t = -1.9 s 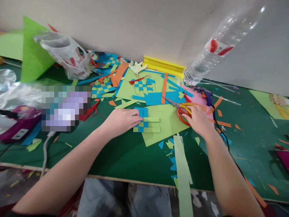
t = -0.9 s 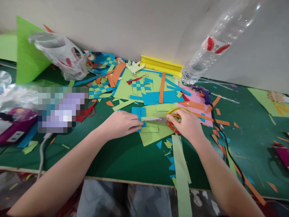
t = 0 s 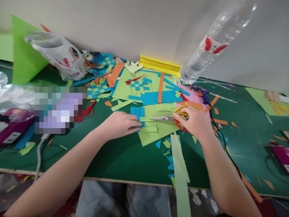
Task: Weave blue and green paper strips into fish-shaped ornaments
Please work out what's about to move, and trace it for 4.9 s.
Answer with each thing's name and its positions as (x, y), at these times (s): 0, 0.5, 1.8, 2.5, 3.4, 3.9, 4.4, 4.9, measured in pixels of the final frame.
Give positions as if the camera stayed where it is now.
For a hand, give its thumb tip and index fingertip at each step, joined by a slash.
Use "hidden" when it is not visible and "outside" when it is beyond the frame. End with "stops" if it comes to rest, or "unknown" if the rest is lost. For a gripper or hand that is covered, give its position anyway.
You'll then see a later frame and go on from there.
scissors with red and yellow handles: (173, 118) (167, 120) (165, 119) (169, 118) (182, 108) (179, 111) stops
right hand: (174, 114)/(179, 117) (169, 115)/(174, 118) (167, 115)/(172, 118) (171, 114)/(177, 115) (184, 109)/(188, 111) (184, 109)/(184, 108) (155, 129)/(154, 125) (157, 122)/(153, 118)

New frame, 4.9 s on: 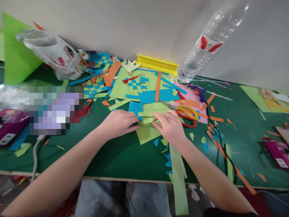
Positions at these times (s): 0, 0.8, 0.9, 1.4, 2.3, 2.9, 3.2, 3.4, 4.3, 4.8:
dark blue hot glue gun: (200, 93) (200, 93) (200, 93) (202, 91) (208, 85) (166, 105) (163, 107) stops
left hand: (140, 126)/(135, 123) (137, 121)/(142, 120) (137, 121)/(140, 121) (132, 118)/(139, 120) (132, 117)/(135, 117) (131, 115)/(133, 116) stops
right hand: (154, 120)/(151, 116) (145, 125)/(141, 114) (145, 125)/(140, 116) (200, 94)/(204, 87) (210, 92)/(211, 90) (169, 116)/(174, 104) (168, 118)/(171, 106) (167, 119)/(170, 107) (170, 119)/(170, 108) (170, 119)/(169, 109)

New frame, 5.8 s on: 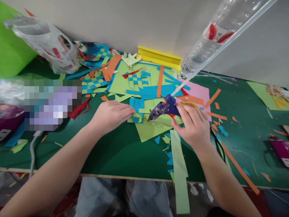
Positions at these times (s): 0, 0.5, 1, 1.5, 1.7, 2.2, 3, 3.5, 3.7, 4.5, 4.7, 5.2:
scissors with red and yellow handles: (181, 105) (181, 105) (181, 105) (181, 105) (181, 105) (181, 105) (184, 104) (168, 116) (167, 117) (175, 116) (170, 116) (169, 119)
dark blue hot glue gun: (166, 107) (181, 101) (212, 89) (213, 84) (209, 84) (206, 85) (208, 89) stops
left hand: (132, 113)/(133, 113) (132, 114)/(134, 113) (133, 112)/(134, 111) (133, 113)/(130, 113) (133, 113)/(130, 114) (132, 112)/(130, 114) (135, 117)/(131, 116) (135, 119)/(131, 117) stops
right hand: (175, 117)/(176, 105) (187, 114)/(191, 98) (209, 103)/(218, 92) (206, 91)/(217, 89) (204, 88)/(214, 89) (203, 86)/(213, 82) (190, 114)/(194, 109) (179, 115)/(178, 111) (180, 115)/(177, 113) (193, 114)/(182, 110) (188, 114)/(179, 110) (186, 115)/(177, 114)

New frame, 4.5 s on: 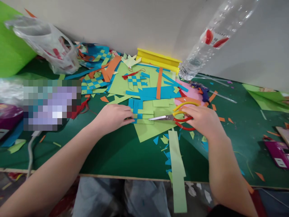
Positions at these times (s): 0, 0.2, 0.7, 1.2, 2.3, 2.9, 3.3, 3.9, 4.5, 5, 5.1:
scissors with red and yellow handles: (173, 117) (169, 117) (167, 119) (171, 117) (169, 120) (177, 105) (172, 107) stops
blue and green woven paper piece: (138, 112) (138, 112) (139, 112) (138, 112) (139, 112) (139, 112) (139, 112) (139, 112) (139, 113) (138, 108) (135, 104)
left hand: (134, 119)/(130, 119) (134, 119)/(131, 119) (134, 119)/(130, 119) (134, 119)/(130, 119) (134, 119)/(130, 120) (131, 110)/(128, 110) (134, 116)/(123, 112) (130, 117)/(124, 112) (133, 114)/(127, 113) (131, 108)/(125, 109) (129, 106)/(124, 107)
right hand: (190, 115)/(180, 111) (185, 115)/(177, 111) (184, 116)/(176, 115) (188, 116)/(179, 112) (186, 117)/(177, 114) (185, 111)/(185, 104) (177, 115)/(177, 105) stops

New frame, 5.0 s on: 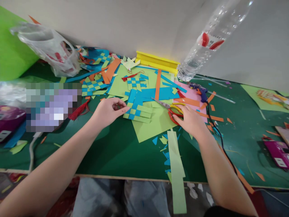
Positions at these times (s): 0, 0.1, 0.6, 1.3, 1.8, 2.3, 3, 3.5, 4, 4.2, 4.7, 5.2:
scissors with red and yellow handles: (170, 107) (170, 107) (170, 107) (174, 105) (163, 112) (162, 111) (186, 98) (204, 93) (180, 98) (167, 106) (163, 111) (162, 112)
blue and green woven paper piece: (136, 108) (134, 105) (128, 94) (118, 90) (120, 90) (124, 92) (123, 92) (111, 86) (116, 87) (122, 90) (129, 98) (133, 100)
left hand: (130, 109)/(125, 110) (128, 107)/(123, 108) (119, 97)/(115, 97) (109, 91)/(105, 89) (109, 91)/(104, 86) (113, 96)/(109, 88) (111, 95)/(107, 87) (101, 88)/(92, 79) (104, 89)/(101, 81) (109, 92)/(109, 84) (118, 98)/(121, 94) (122, 100)/(124, 100)
right hand: (175, 114)/(175, 105) (175, 115)/(174, 105) (174, 115)/(174, 105) (174, 114)/(180, 103) (165, 121)/(169, 108) (167, 118)/(169, 110) (183, 105)/(184, 105) (199, 96)/(195, 103) (177, 110)/(181, 101) (168, 116)/(175, 104) (165, 121)/(169, 108) (165, 120)/(168, 109)

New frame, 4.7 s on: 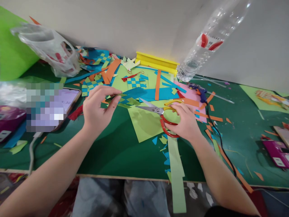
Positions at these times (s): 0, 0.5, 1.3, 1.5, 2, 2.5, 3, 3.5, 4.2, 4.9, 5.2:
scissors with red and yellow handles: (163, 112) (162, 112) (164, 111) (165, 110) (179, 100) (162, 113) (172, 103) (177, 102) (174, 103) (170, 108) (169, 108)
blue and green woven paper piece: (129, 98) (133, 100) (131, 98) (129, 97) (114, 88) (120, 91) (122, 91) (142, 119) (142, 124) (142, 120) (142, 121)
left hand: (118, 98)/(121, 94) (122, 100)/(125, 100) (119, 98)/(121, 99) (116, 96)/(117, 95) (101, 88)/(100, 82) (107, 91)/(107, 84) (108, 92)/(108, 85) (134, 122)/(136, 120) (135, 133)/(139, 113) (138, 122)/(142, 112) (137, 122)/(140, 113)
right hand: (164, 121)/(168, 108) (165, 120)/(167, 109) (168, 118)/(169, 109) (169, 117)/(171, 109) (180, 109)/(185, 102) (163, 122)/(168, 109) (174, 112)/(179, 107) (177, 110)/(183, 106) (175, 110)/(180, 104) (172, 113)/(175, 108) (172, 113)/(176, 107)

